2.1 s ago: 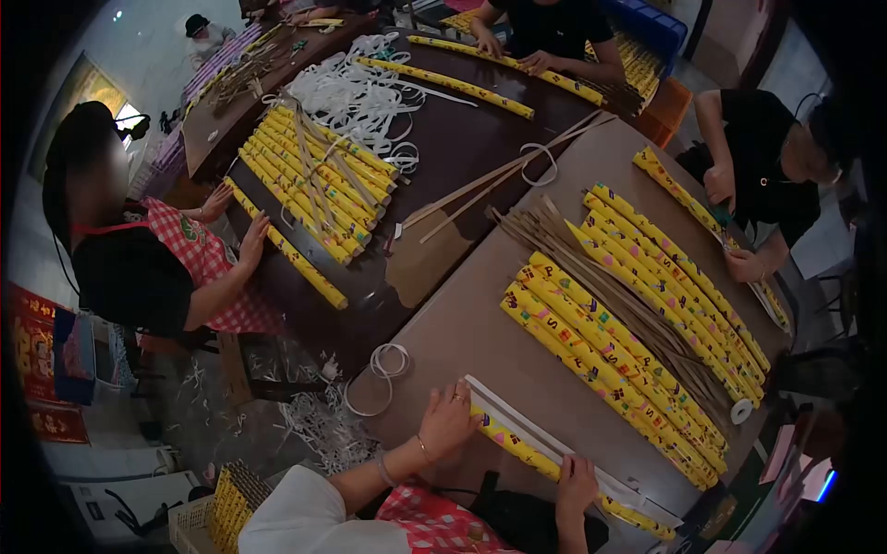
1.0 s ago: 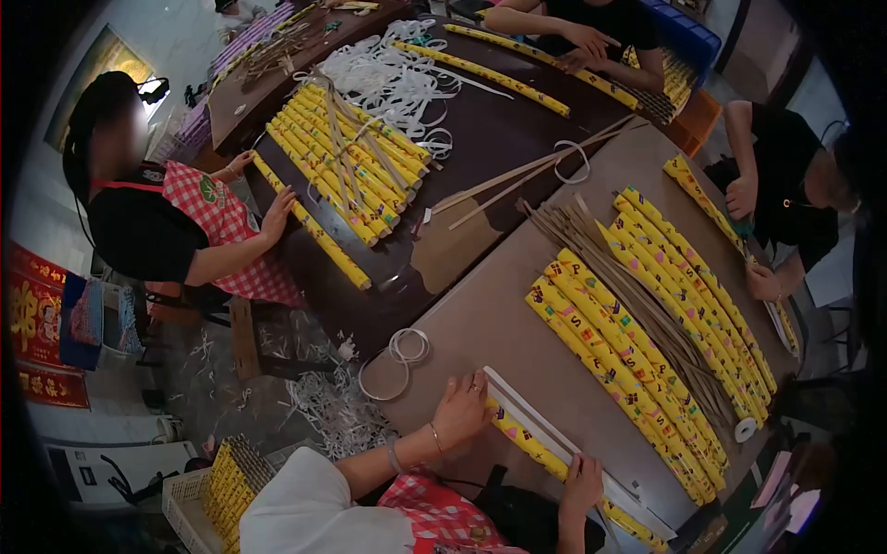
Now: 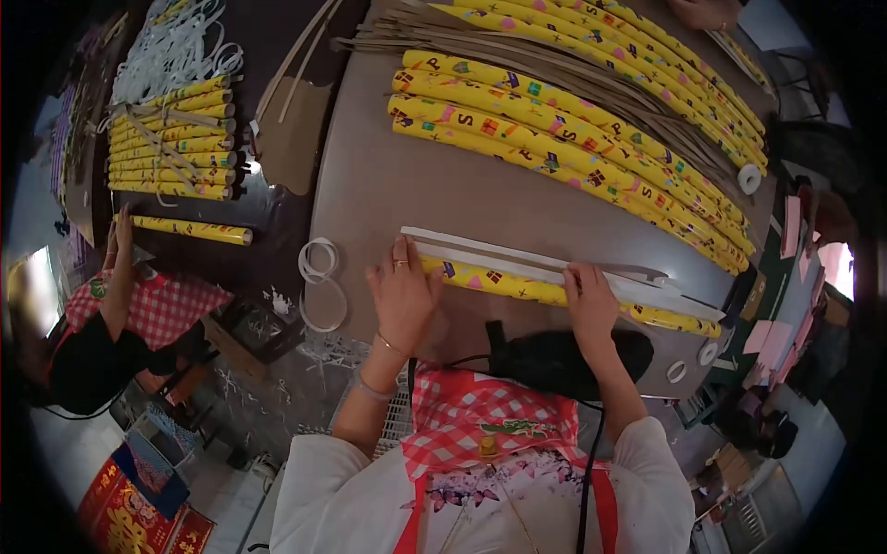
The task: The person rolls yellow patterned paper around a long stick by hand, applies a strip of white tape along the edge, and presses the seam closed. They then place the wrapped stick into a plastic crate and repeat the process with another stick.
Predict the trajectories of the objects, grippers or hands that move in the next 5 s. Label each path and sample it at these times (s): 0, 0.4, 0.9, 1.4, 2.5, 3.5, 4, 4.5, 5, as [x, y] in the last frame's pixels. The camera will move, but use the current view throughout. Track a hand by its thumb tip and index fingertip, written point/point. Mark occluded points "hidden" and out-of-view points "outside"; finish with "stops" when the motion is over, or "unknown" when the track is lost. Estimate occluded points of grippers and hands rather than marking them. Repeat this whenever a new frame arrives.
stick rolled in yellow patterned paper: [541, 291] [547, 292] [546, 290] [546, 290] [537, 290] [520, 287] [510, 288] [520, 287] [543, 295]
long brown paper strip: [549, 267] [556, 269] [554, 266] [554, 266] [543, 261] [508, 259] [501, 260] [524, 265] [550, 274]
curled white tape backing strip: [660, 281] [663, 281] [653, 269] [662, 275] [633, 270] stops
right hand: [568, 273]/[575, 268] [566, 274]/[574, 270] [569, 271]/[574, 269] [568, 273]/[574, 270] [546, 261]/[558, 237] [491, 264]/[475, 236] [509, 268]/[486, 252] [449, 258]/[424, 236] [563, 307]/[550, 282]

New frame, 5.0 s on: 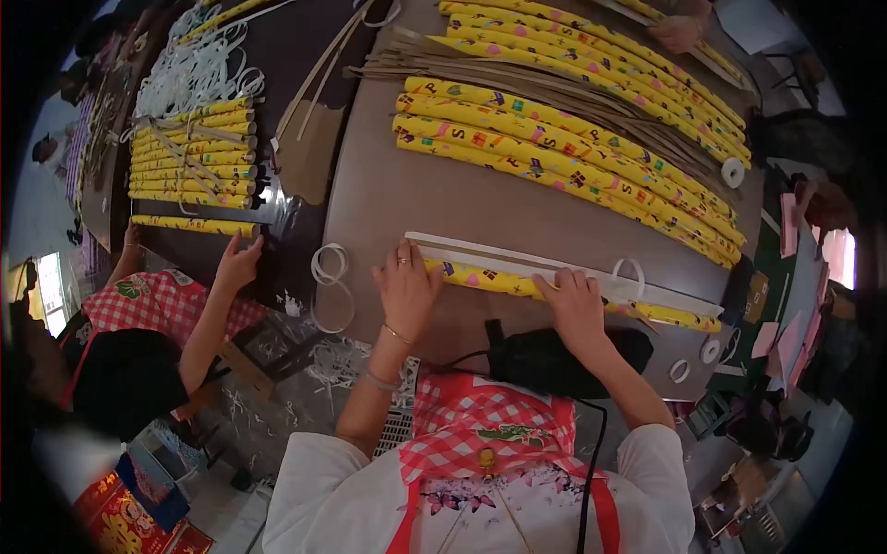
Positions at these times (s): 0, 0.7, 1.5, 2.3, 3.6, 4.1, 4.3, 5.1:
stick rolled in yellow patterned paper: [535, 288] [551, 295] [589, 306] [603, 307] [592, 308] [586, 306] [591, 307] [614, 306]
long brown paper strip: [541, 269] [559, 269] [595, 283] [609, 284] [597, 286] [593, 284] [597, 285] [621, 286]
curled white tape backing strip: [628, 273] [628, 273] [624, 274] [625, 276] [669, 282] [677, 286] [679, 289] [702, 286]
left hand: [436, 268]/[413, 241] [433, 265]/[413, 241] [558, 284]/[561, 273] [561, 281]/[563, 271] [562, 285]/[562, 275] [560, 285]/[559, 276] [559, 285]/[560, 273] [563, 282]/[565, 270]
right hand: [555, 300]/[541, 277] [553, 295]/[557, 268] [610, 314]/[613, 301] [638, 297]/[640, 288] [683, 304]/[684, 294] [695, 308]/[695, 299] [701, 311]/[701, 303] [663, 313]/[667, 301]

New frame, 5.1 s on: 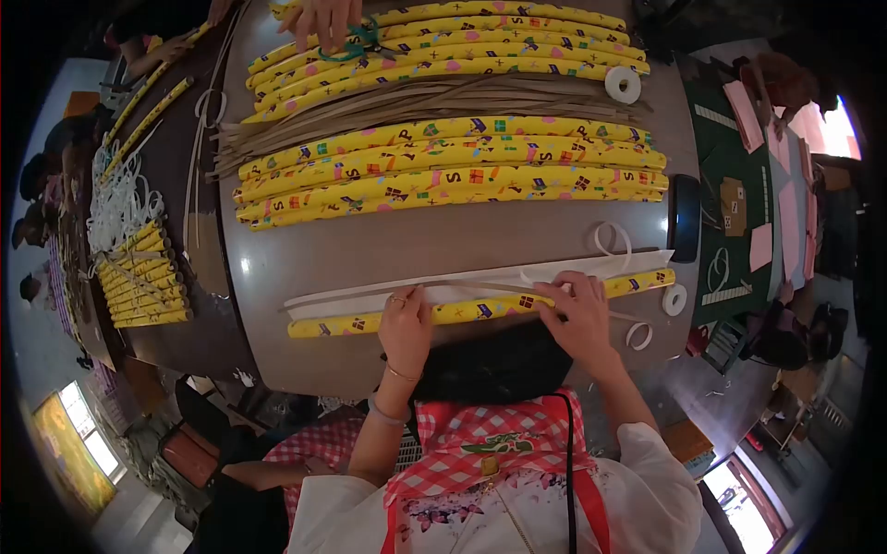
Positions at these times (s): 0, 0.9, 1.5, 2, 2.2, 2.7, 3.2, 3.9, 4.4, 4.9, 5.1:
stick rolled in yellow patterned paper: [482, 309] [471, 309] [471, 309] [474, 309] [475, 308] [477, 307] [481, 308] [483, 308] [484, 307] [495, 305] [503, 303]
long brown paper strip: [485, 284] [471, 279] [471, 277] [475, 274] [474, 273] [477, 274] [480, 274] [481, 273] [483, 273] [495, 272] [503, 271]
left hand: [423, 299]/[421, 286] [422, 303]/[419, 289] [422, 301]/[421, 288] [435, 300]/[423, 286] [439, 306]/[423, 286] [442, 309]/[427, 285] [445, 311]/[436, 283] [458, 315]/[444, 282] [464, 315]/[445, 281] [488, 309]/[478, 274] [486, 310]/[480, 275]
right hand: [550, 298]/[546, 284] [528, 287]/[531, 286] [526, 281]/[530, 280] [531, 274]/[535, 276] stops

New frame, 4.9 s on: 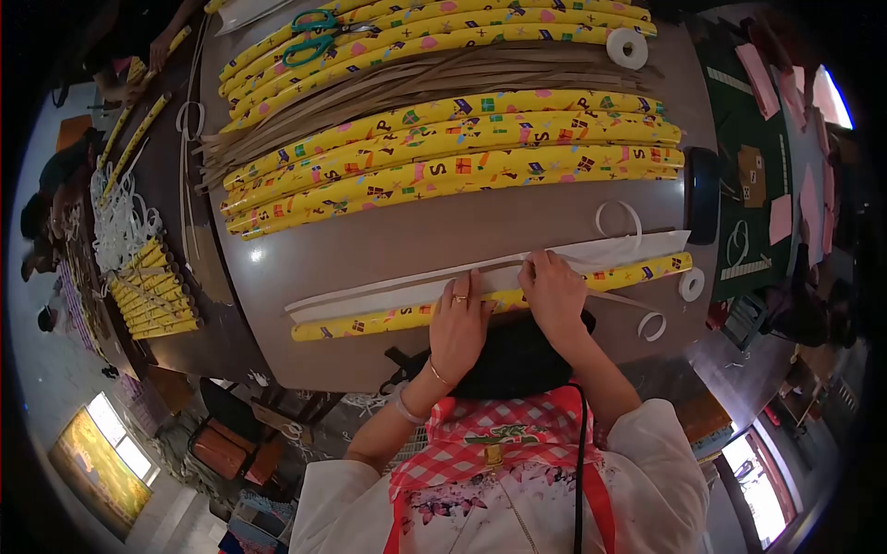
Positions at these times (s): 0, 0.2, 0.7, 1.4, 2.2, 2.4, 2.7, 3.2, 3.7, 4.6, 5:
stick rolled in yellow patterned paper: [495, 301] [504, 299] [516, 297] [506, 298] [523, 296] [521, 296] [520, 296] [529, 296] [554, 295] [532, 300] [532, 298]
long brown paper strip: [493, 266] [502, 264] [514, 263] [506, 263] [520, 264] [519, 263] [518, 263] [531, 264] [558, 266] [540, 266] [536, 264]
left hand: [487, 306]/[474, 270] [486, 306]/[477, 270] [489, 308]/[492, 270] [496, 308]/[489, 268] [512, 308]/[503, 269] [511, 307]/[502, 268] [511, 305]/[505, 267] [512, 309]/[511, 272] stops
right hand: [531, 266]/[537, 265] [529, 265]/[538, 265] [526, 268]/[535, 267] [530, 266]/[538, 268] [545, 268]/[551, 260] [545, 269]/[551, 262] [557, 267]/[565, 261] [582, 254]/[585, 253] [625, 242]/[628, 234] [668, 199]/[668, 199] [606, 49]/[630, 56]

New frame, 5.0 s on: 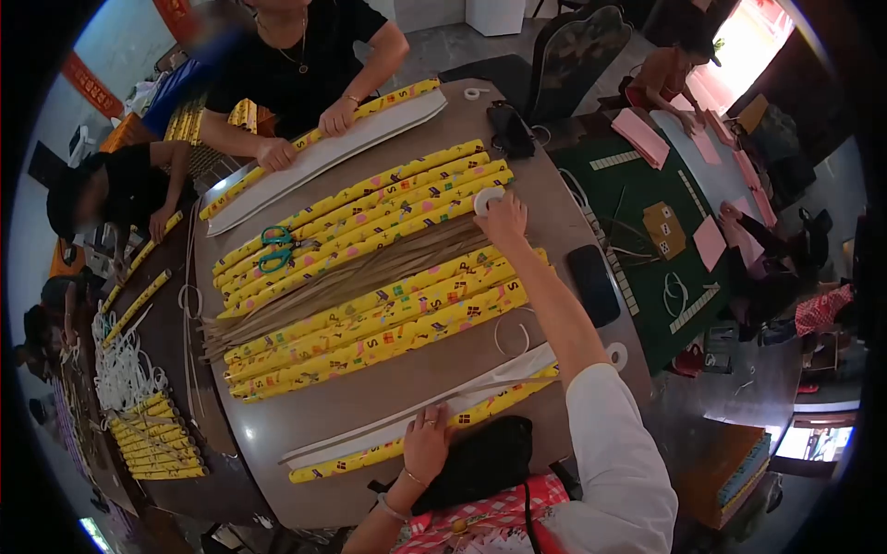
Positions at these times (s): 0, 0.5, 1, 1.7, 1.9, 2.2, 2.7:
white tape roll: [489, 201] [706, 259] [764, 389] [729, 360] [671, 372] [623, 366] [291, 437]
stick rolled in yellow patterned paper: [464, 417] [464, 421] [463, 420] [462, 421] [461, 421] [461, 420] [412, 432]
long brown paper strip: [460, 392] [468, 390] [476, 384] [469, 388] [466, 388] [461, 390] [386, 418]
right hand: [473, 213]/[494, 209] [717, 268]/[707, 256] [767, 387]/[762, 373] [720, 362]/[715, 360] [672, 382]/[676, 380] [617, 388]/[628, 373] [309, 447]/[294, 435]

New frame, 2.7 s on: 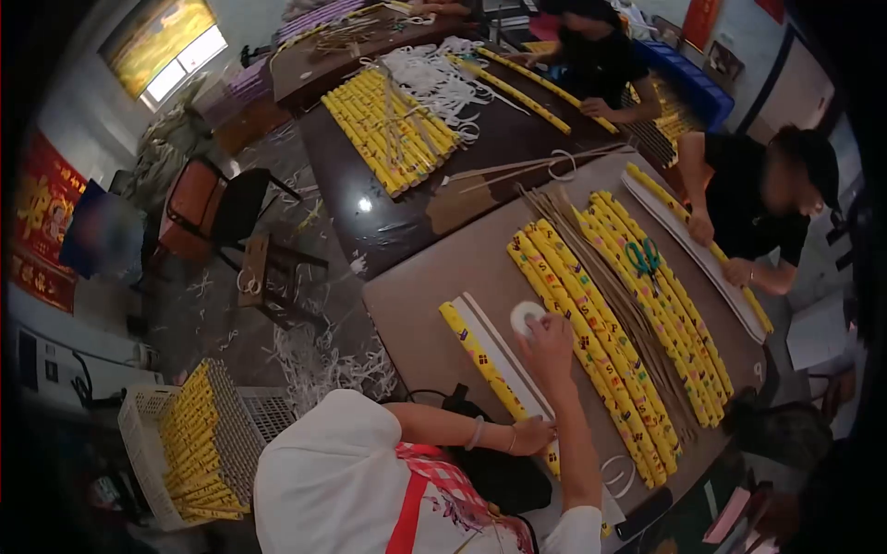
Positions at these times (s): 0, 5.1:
white tape roll: [528, 319] [465, 214]
left hand: [545, 452]/[553, 438] [515, 411]/[520, 407]
right hand: [525, 338]/[534, 323] [596, 501]/[599, 497]

